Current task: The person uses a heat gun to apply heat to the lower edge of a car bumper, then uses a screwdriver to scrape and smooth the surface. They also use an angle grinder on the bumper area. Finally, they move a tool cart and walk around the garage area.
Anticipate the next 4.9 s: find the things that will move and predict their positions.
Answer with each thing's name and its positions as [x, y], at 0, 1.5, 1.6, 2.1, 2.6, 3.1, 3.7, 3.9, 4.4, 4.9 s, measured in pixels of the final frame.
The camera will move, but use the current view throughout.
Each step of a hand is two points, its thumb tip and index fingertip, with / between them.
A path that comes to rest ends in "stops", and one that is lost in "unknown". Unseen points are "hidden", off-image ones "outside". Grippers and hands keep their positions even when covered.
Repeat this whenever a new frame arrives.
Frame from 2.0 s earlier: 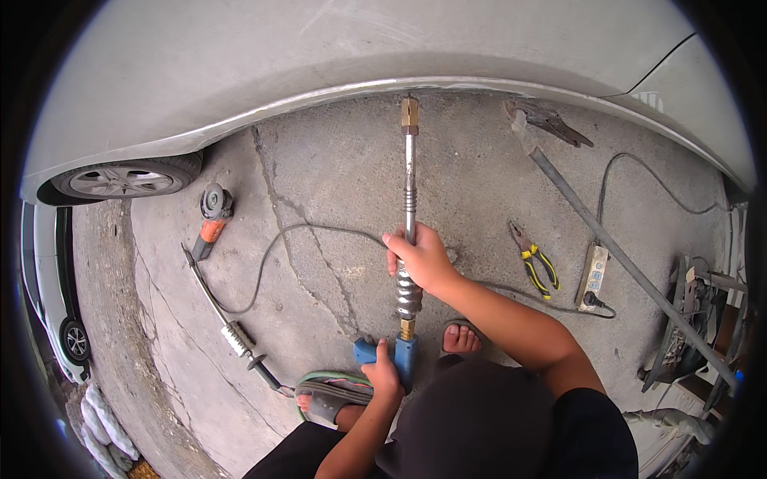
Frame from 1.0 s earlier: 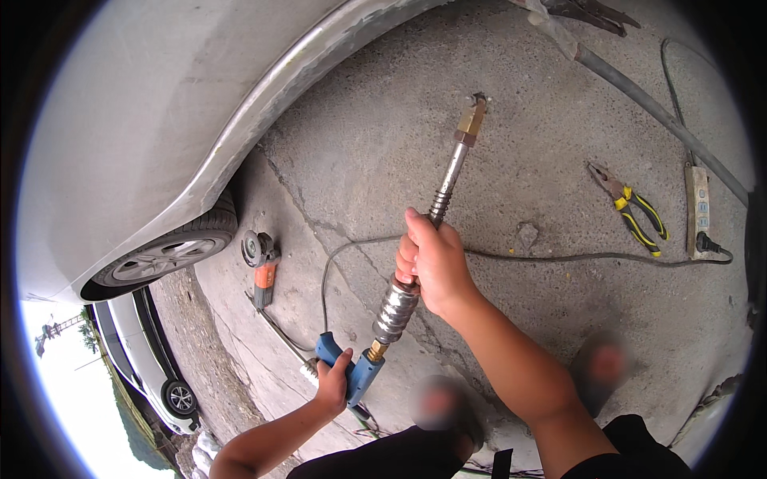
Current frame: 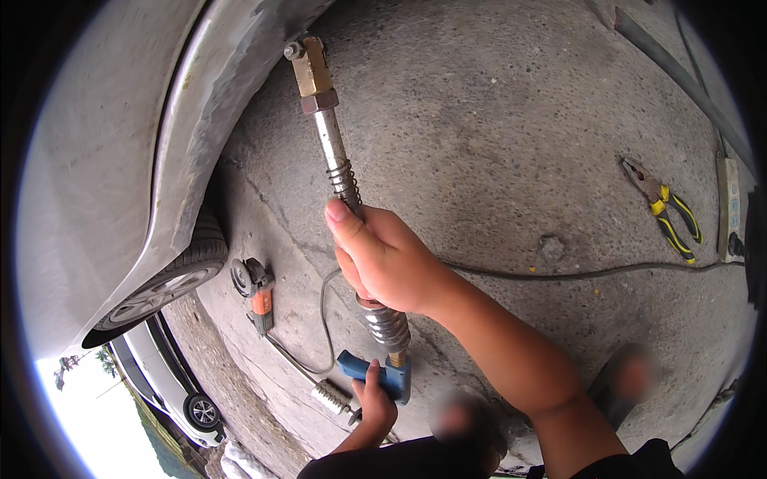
slide hammer welding gun with blue handle: [363, 251] [389, 248] [383, 245] [353, 237] [370, 235] [370, 232] [377, 244] [370, 235] [361, 239] [364, 257]
left hand: [371, 363]/[371, 364] [370, 355]/[380, 356] [370, 355]/[380, 357] [381, 359]/[397, 354] [388, 358]/[400, 356] [385, 356]/[399, 352] [383, 354]/[399, 351] [385, 353]/[401, 351] [382, 360]/[396, 358] [379, 365]/[394, 363]
right hand: [331, 204]/[352, 253] [340, 266]/[368, 278] [340, 241]/[365, 270] [330, 221]/[353, 262] [344, 223]/[363, 267] [328, 238]/[357, 262] [337, 260]/[362, 271] [328, 209]/[369, 257] [342, 239]/[380, 264] [345, 246]/[360, 265]

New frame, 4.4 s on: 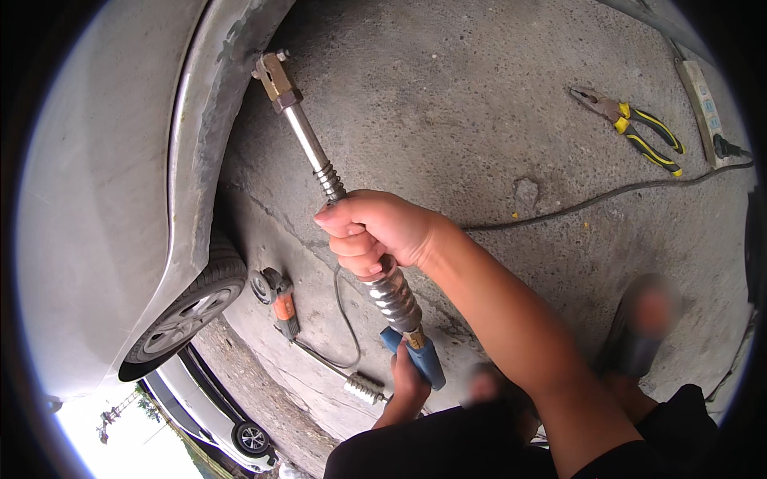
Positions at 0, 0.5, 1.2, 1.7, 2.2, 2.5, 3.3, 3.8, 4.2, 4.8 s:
slide hammer welding gun with blue handle: [354, 228] [362, 244] [347, 240] [352, 228] [369, 226] [423, 221] [435, 219] [392, 210] stops
left hand: [402, 343]/[416, 340] [400, 348]/[415, 346] [396, 341]/[410, 336] [398, 337]/[411, 332] [397, 337]/[407, 334] [398, 340]/[396, 339] [406, 341]/[396, 336] [400, 332]/[398, 333] [402, 328]/[401, 331] [402, 326]/[404, 331]
right hand: [321, 218]/[359, 234] [333, 230]/[351, 246] [303, 234]/[331, 244] [308, 224]/[334, 235] [329, 218]/[353, 225] [388, 218]/[410, 215] [412, 209]/[414, 205] [355, 185]/[353, 187] [351, 186]/[351, 185] [353, 199]/[357, 168]

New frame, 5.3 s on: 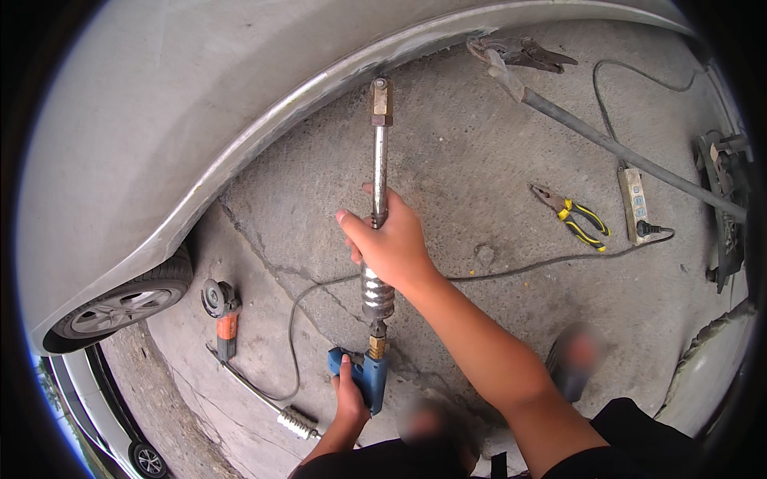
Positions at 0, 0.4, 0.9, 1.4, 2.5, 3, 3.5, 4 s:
slide hammer welding gun with blue handle: [378, 249] [379, 252] [371, 260] [403, 306] [393, 315] stops
orange angle grinder: [225, 322] [225, 322] [225, 322] [225, 322] [225, 322] [225, 322] [225, 322] [241, 309]
locking clamp with thick ground cable: [526, 54] [526, 54] [526, 54] [526, 54] [497, 60] [544, 80] [672, 138] [640, 118]
left hand: [343, 357]/[352, 363] [347, 357]/[352, 364] [342, 361]/[340, 367] [348, 378]/[332, 378] [343, 389]/[326, 366] [345, 372]/[334, 349] [276, 348]/[268, 335] [250, 337]/[233, 326]
right hand: [344, 218]/[357, 211] [361, 181]/[379, 230] [353, 187]/[369, 229] [402, 283]/[412, 273] [579, 78]/[574, 69] [602, 99]/[600, 93] [704, 164]/[703, 156] [503, 283]/[513, 268]

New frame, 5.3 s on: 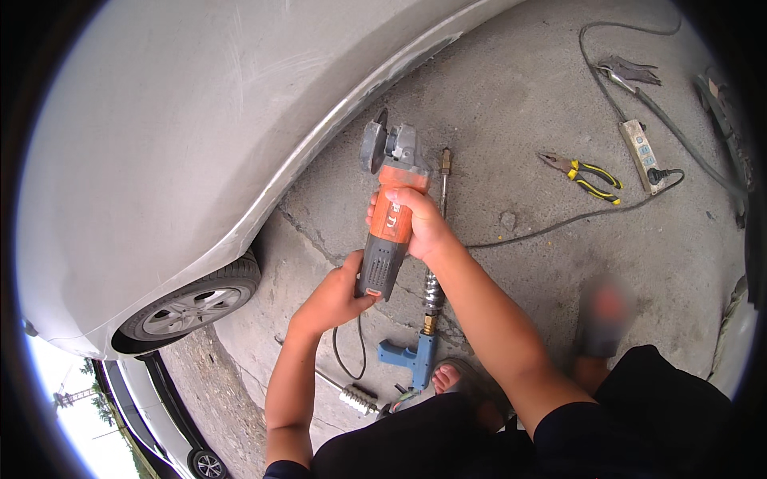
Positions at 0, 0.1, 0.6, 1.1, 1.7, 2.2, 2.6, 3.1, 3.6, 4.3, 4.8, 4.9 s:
orange angle grinder: [391, 213] [385, 205] [366, 199] [359, 196] [345, 215] [358, 239] [371, 263] [357, 244] [363, 230] stops
yellow and black pliers: [579, 174] [579, 174] [579, 174] [579, 174] [579, 174] [579, 174] [579, 174] [579, 174] [579, 174] [573, 173] [573, 157] [539, 149]
left hand: [380, 304]/[371, 257] [379, 303]/[365, 249] [363, 272]/[336, 234] [348, 271]/[324, 232] [337, 289]/[308, 250] [360, 319]/[341, 272] [363, 338]/[381, 312] [364, 287]/[352, 275] [362, 262]/[341, 249] [366, 261]/[342, 257] stops
right hand: [391, 193]/[380, 192] [387, 184]/[377, 183] [369, 179]/[357, 179] [364, 174]/[354, 173] [351, 185]/[340, 186] [356, 215]/[345, 216] [368, 237]/[361, 239] [358, 251]/[366, 252] [685, 240]/[694, 235] [591, 208]/[589, 168] [573, 169]/[586, 166] [550, 161]/[561, 149]

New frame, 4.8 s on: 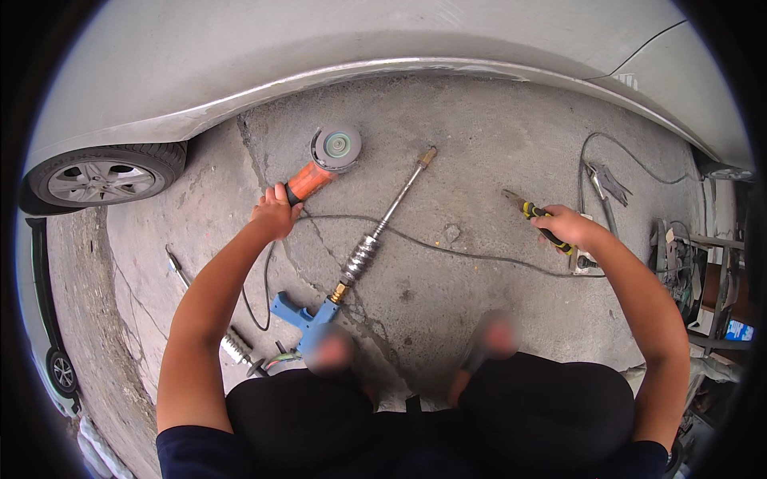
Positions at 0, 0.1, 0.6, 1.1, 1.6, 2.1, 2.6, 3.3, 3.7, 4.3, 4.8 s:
yellow and black pliers: [533, 213] [516, 193] [448, 86] [431, 92] [403, 107] [484, 97] [507, 89] [481, 90] [466, 83] [445, 97] [415, 85]
right hand: [528, 222]/[536, 224] [520, 206]/[528, 202] [466, 115]/[475, 90] [450, 116]/[458, 91] [426, 121]/[437, 94] [505, 109]/[509, 88] [527, 113]/[528, 97] [509, 111]/[509, 89] [490, 108]/[496, 87] [466, 111]/[476, 90] [429, 106]/[448, 83]

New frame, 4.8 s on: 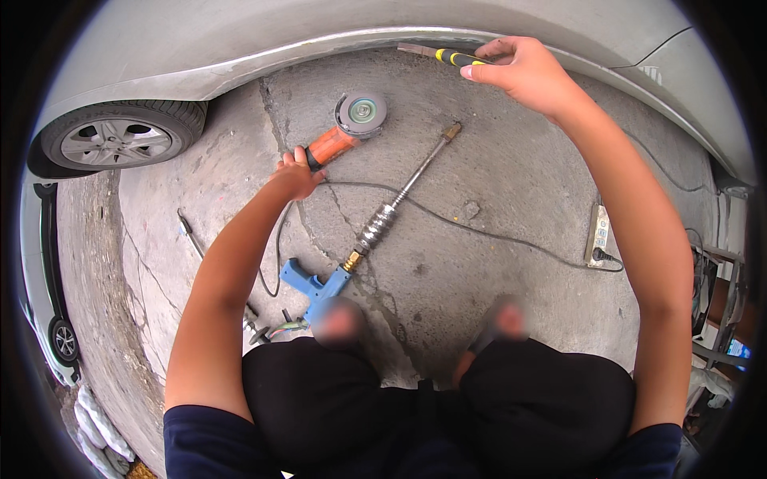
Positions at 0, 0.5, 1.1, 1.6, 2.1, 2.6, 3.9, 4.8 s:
orange angle grinder: [334, 141] [337, 141] [334, 143] [331, 142] [329, 143] [330, 142] [346, 152] [346, 152]
yellow and black pliers: [449, 56] [420, 58] [479, 74] [537, 72] [511, 60] [497, 63] [536, 180] [540, 190]
left hand: [323, 174]/[297, 151] [325, 172]/[298, 149] [322, 175]/[297, 151] [318, 174]/[293, 150] [318, 175]/[293, 151] [320, 176]/[293, 149] [389, 133]/[426, 93] [271, 81]/[321, 48]
right hand: [463, 75]/[481, 58] [432, 80]/[453, 66] [498, 83]/[517, 73] [551, 85]/[564, 78] [531, 83]/[543, 69] [514, 80]/[527, 65] [548, 198]/[558, 178] [553, 211]/[564, 193]

